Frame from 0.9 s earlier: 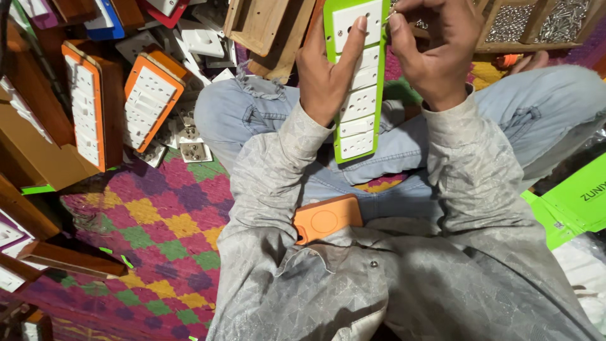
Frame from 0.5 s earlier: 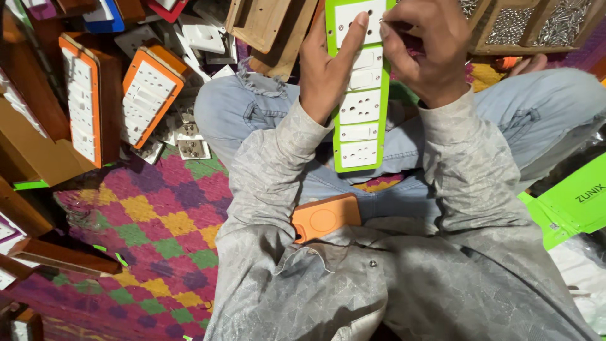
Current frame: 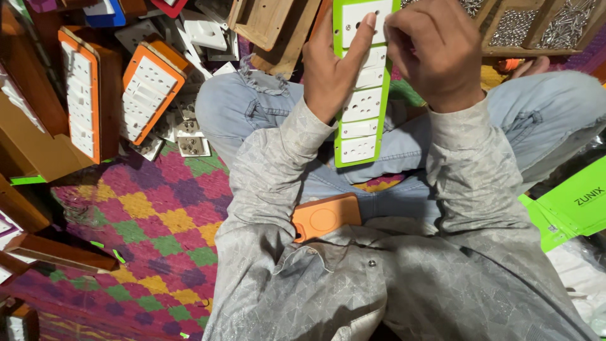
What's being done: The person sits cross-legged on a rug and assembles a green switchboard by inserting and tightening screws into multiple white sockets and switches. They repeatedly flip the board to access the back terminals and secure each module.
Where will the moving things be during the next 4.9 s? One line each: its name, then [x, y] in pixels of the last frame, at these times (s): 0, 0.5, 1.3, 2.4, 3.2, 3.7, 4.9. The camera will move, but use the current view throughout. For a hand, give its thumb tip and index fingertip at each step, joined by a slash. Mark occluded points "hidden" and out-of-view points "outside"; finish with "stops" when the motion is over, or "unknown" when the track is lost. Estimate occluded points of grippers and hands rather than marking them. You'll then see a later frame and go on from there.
green switchboard with white sockets: [363, 76] [354, 68] [386, 58] [336, 10] [346, 13] [347, 20] [347, 20]
left hand: [370, 23]/[363, 16] [345, 9]/[343, 5] [387, 48]/outside [279, 24]/[359, 2] outside [302, 3]/outside [301, 3]/outside
right hand: [403, 27]/[402, 23] [387, 33]/[393, 12] [396, 48]/[403, 33] outside outside [376, 22]/[378, 13] [368, 23]/[378, 11]

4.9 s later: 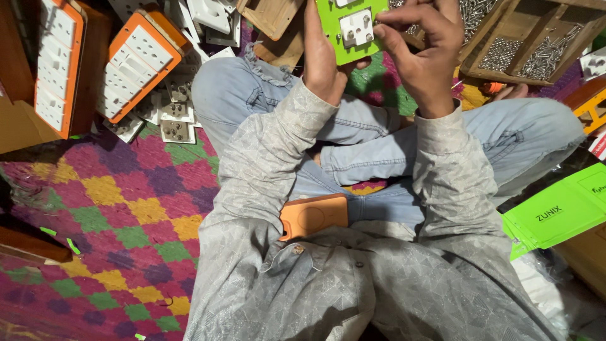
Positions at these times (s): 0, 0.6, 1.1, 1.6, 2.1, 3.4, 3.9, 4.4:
green switchboard with white sockets: [352, 23] [346, 20] [348, 20] [348, 20] [346, 20] [410, 10] [311, 4] outside
left hand: outside/[356, 3] outside outside outside outside [386, 32]/[386, 18] outside outside
right hand: [375, 28]/[386, 19] [376, 42]/[380, 15] [375, 33]/[395, 24] [381, 25]/[387, 26] [378, 38]/[383, 21] [533, 3]/outside outside outside

